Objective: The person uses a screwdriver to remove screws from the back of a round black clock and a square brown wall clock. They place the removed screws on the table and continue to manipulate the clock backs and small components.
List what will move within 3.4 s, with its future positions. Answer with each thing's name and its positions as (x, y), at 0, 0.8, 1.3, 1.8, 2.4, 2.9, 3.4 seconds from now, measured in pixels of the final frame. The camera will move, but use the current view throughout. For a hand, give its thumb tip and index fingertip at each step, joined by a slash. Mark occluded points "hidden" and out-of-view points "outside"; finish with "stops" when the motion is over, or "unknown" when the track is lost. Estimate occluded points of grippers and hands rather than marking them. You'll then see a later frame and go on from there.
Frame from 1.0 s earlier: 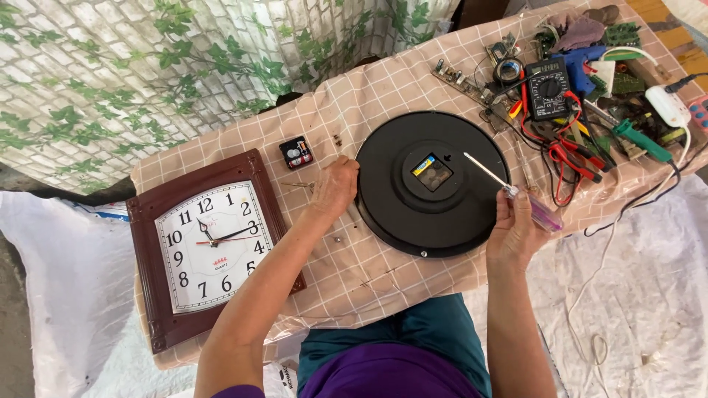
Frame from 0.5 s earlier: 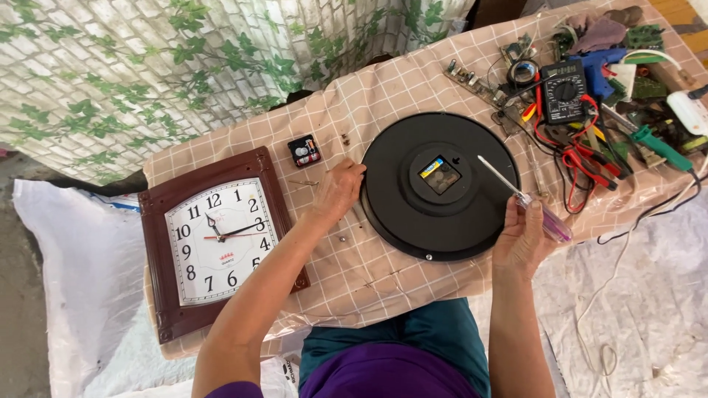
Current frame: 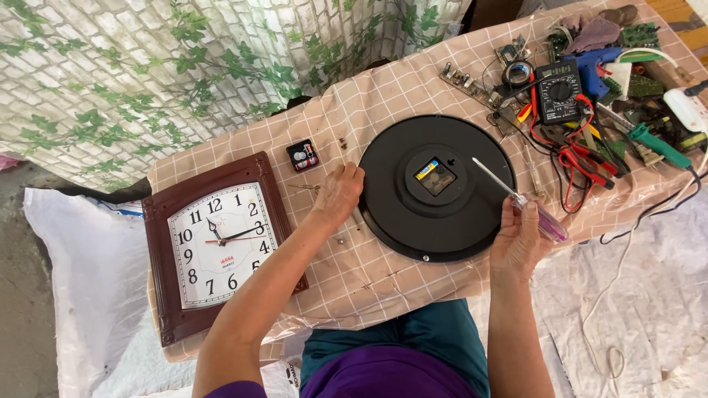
right hand: (532, 201)/(572, 206) (532, 201)/(569, 206) (532, 199)/(557, 201) (531, 203)/(539, 206) (530, 201)/(536, 204) (529, 203)/(537, 206) (526, 205)/(570, 204)

